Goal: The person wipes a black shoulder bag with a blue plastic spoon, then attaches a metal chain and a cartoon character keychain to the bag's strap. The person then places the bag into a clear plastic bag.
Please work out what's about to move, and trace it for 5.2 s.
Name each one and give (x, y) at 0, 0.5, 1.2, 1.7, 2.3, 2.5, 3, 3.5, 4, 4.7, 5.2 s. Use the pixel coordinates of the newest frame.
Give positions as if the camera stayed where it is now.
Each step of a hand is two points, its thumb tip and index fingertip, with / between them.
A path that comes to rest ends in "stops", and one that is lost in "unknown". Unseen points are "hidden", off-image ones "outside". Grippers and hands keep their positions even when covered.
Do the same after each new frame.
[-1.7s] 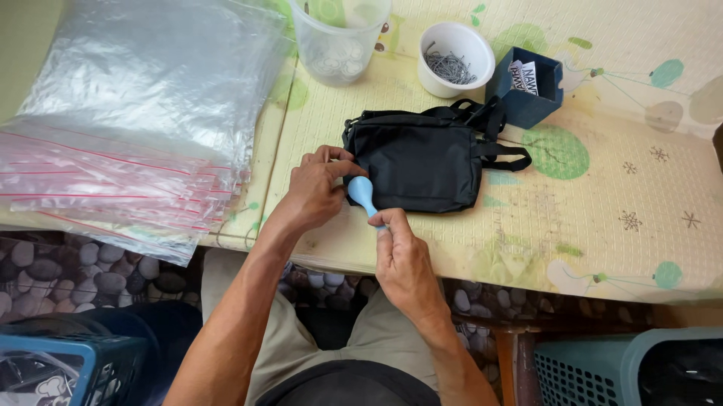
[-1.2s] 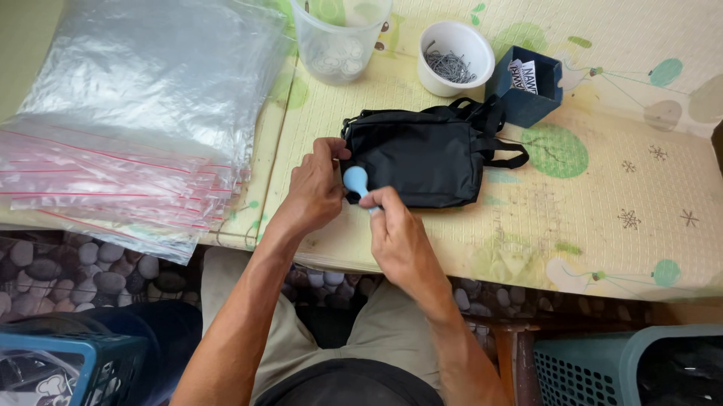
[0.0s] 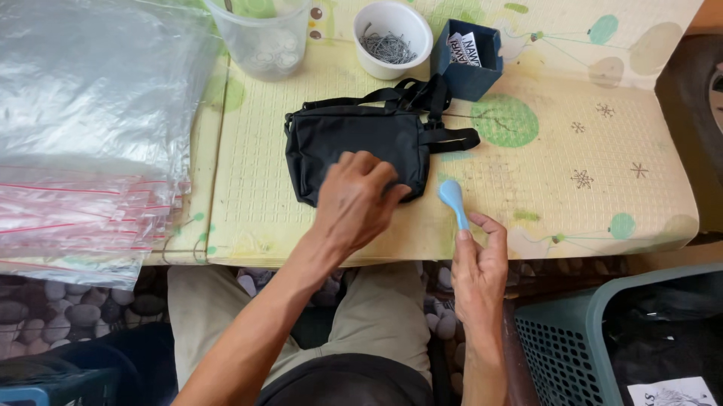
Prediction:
light blue spoon-shaped plastic brush: (458, 208) (460, 197) (448, 192) (445, 112) (445, 187) (399, 241) (414, 244) (370, 257) (329, 223) (348, 196) (479, 201)
left hand: (400, 192)/(389, 183) (415, 173)/(417, 173) (415, 182)/(405, 162) (410, 181)/(404, 159) (408, 172)/(398, 163) (407, 170)/(398, 161) (295, 172)/(316, 180) (296, 177)/(300, 187) (307, 168)/(307, 176) (317, 175)/(322, 175) (311, 152)/(308, 142)
right hand: (464, 232)/(469, 213) (464, 222)/(468, 200) (459, 218)/(454, 193) (450, 131)/(449, 107) (452, 209)/(444, 189) (415, 258)/(398, 243) (428, 268)/(415, 246) (383, 281)/(374, 255) (340, 252)/(334, 221) (363, 218)/(350, 194) (482, 222)/(482, 199)

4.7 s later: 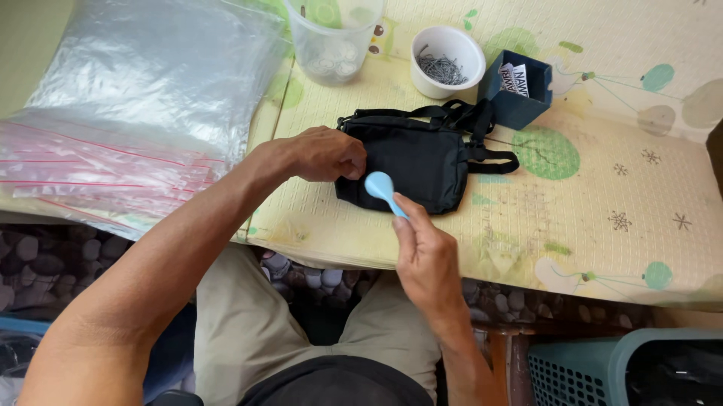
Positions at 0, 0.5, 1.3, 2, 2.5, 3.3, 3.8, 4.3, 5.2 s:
black shoulder bag: (403, 164) (400, 166) (402, 173) (407, 175) (437, 114) (399, 176) (413, 179) (395, 166) (395, 162)
light blue spoon-shaped plastic brush: (390, 198) (513, 224) (483, 147) (482, 238) (469, 189) (488, 213) (486, 196) (470, 194) (490, 199)
left hand: (358, 177)/(363, 178) (358, 155)/(357, 145) (351, 154)/(344, 133) (375, 140)/(361, 114) (374, 113)/(390, 99) (398, 237)/(395, 227) (370, 168)/(358, 143) (415, 213)/(415, 201) (421, 199)/(423, 192)
right hand: (401, 222)/(392, 197) (514, 245)/(516, 223) (485, 162)/(484, 145) (489, 260)/(485, 234) (475, 211)/(473, 191) (495, 234)/(494, 211) (493, 225)/(493, 202) (476, 213)/(475, 190) (491, 226)/(494, 205)

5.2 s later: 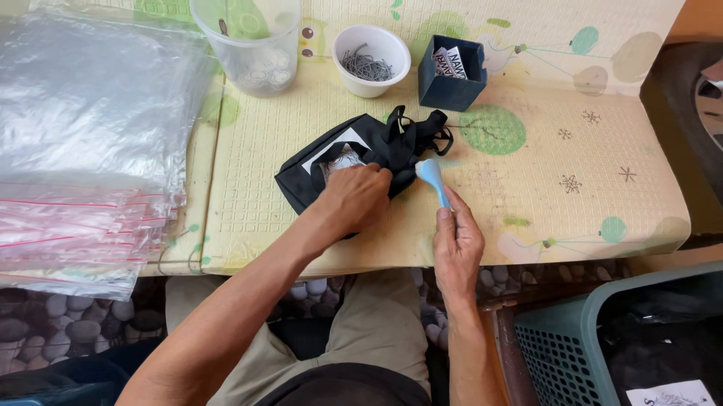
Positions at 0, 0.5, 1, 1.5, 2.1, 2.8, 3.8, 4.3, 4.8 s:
black shoulder bag: (345, 164) (354, 182) (353, 181) (352, 180) (349, 181) (350, 180) (348, 181) (352, 181) (353, 173)
light blue spoon-shaped plastic brush: (437, 185) (403, 198) (401, 196) (337, 281) (363, 189) (363, 256) (328, 282) (308, 297) (342, 233)
left hand: (375, 196)/(376, 188) (373, 169)/(371, 174) (363, 155)/(354, 166) (354, 152)/(338, 169) (352, 156)/(349, 173) (352, 150)/(335, 168) (365, 170)/(359, 177) (366, 168)/(353, 179) (355, 149)/(349, 165)
right hand: (442, 212)/(443, 191) (415, 214)/(407, 194) (413, 213)/(403, 195) (365, 294)/(344, 280) (373, 213)/(368, 197) (384, 281)/(367, 266) (411, 184)/(403, 166) (333, 307)/(311, 291) (361, 256)/(346, 233)

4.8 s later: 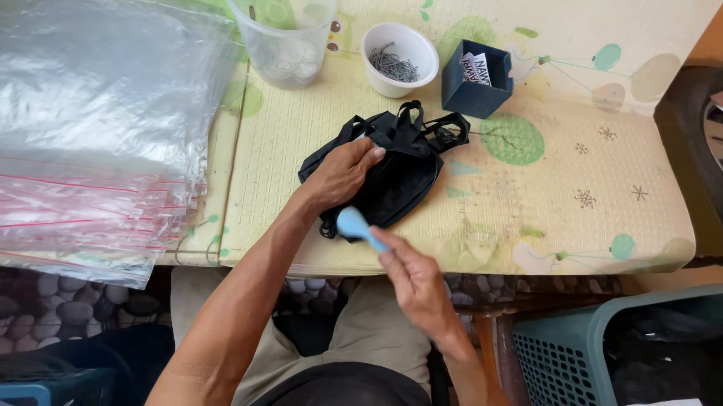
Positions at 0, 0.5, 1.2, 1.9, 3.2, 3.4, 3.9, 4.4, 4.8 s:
light blue spoon-shaped plastic brush: (366, 233) (447, 157) (432, 190) (434, 169) (368, 240) (382, 233) (417, 213) (493, 166) (492, 165)
left hand: (382, 148)/(372, 164) (379, 149)/(373, 167) (382, 243)/(365, 225) (377, 237)/(362, 226) (377, 261)/(321, 156) (382, 256)/(319, 156) (374, 238)/(338, 157) (345, 167)/(319, 127) (329, 148)/(326, 142)
right hand: (384, 258)/(370, 234) (453, 184)/(451, 160) (448, 216)/(434, 199) (444, 189)/(434, 168) (387, 266)/(376, 237) (397, 253)/(389, 229) (434, 236)/(429, 211) (490, 184)/(497, 183) (487, 183)/(497, 179)

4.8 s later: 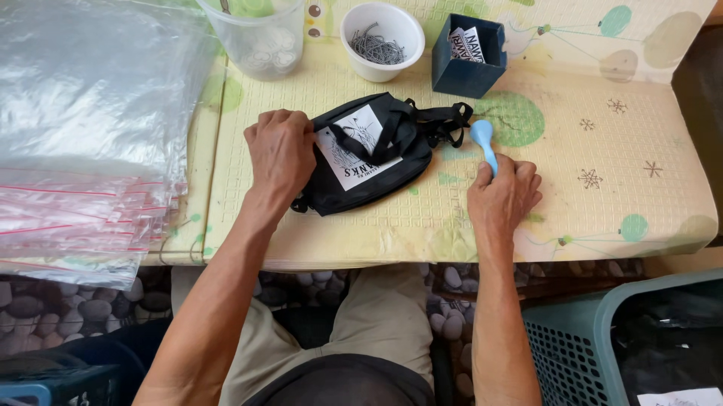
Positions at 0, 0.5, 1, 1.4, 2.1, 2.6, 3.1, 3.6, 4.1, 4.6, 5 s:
left hand: (312, 140)/(309, 134) (366, 237)/(370, 222) (332, 215)/(335, 196) (325, 200)/(323, 200) (316, 186)/(319, 188) (288, 142)/(315, 180) (321, 198)/(316, 192) (315, 201)/(317, 188) (310, 193)/(315, 189) (311, 189)/(317, 188) (316, 200)/(318, 194)
right hand: (481, 167)/(493, 163) (482, 168)/(493, 162) (438, 174)/(425, 147) (444, 238)/(438, 234) (306, 228)/(309, 228) (287, 218)/(304, 217) (304, 290)/(306, 274) (299, 241)/(325, 225) (317, 215)/(320, 216) (306, 212)/(315, 213) (342, 213)/(347, 220)

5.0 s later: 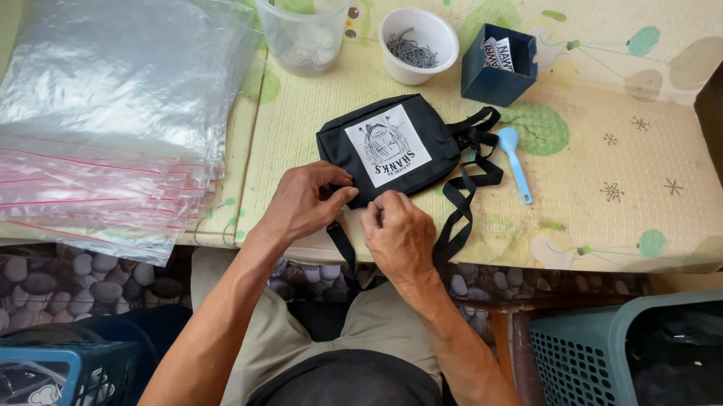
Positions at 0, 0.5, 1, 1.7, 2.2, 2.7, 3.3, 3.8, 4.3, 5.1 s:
left hand: (352, 190)/(353, 185) (339, 184)/(341, 181) (423, 183)/(418, 177) (411, 156)/(404, 157) (411, 157)/(407, 156) (410, 158)/(408, 156) (416, 169)/(411, 166) (417, 163)/(415, 164) (427, 176)/(420, 177) (419, 162)/(415, 161)
right hand: (374, 205)/(378, 212) (415, 198)/(426, 197) (457, 189)/(460, 184) (435, 190)/(439, 197) (446, 161)/(453, 162) (416, 176)/(416, 178) (441, 144)/(469, 129) (406, 201)/(427, 189) (442, 162)/(466, 140) (436, 168)/(436, 165)

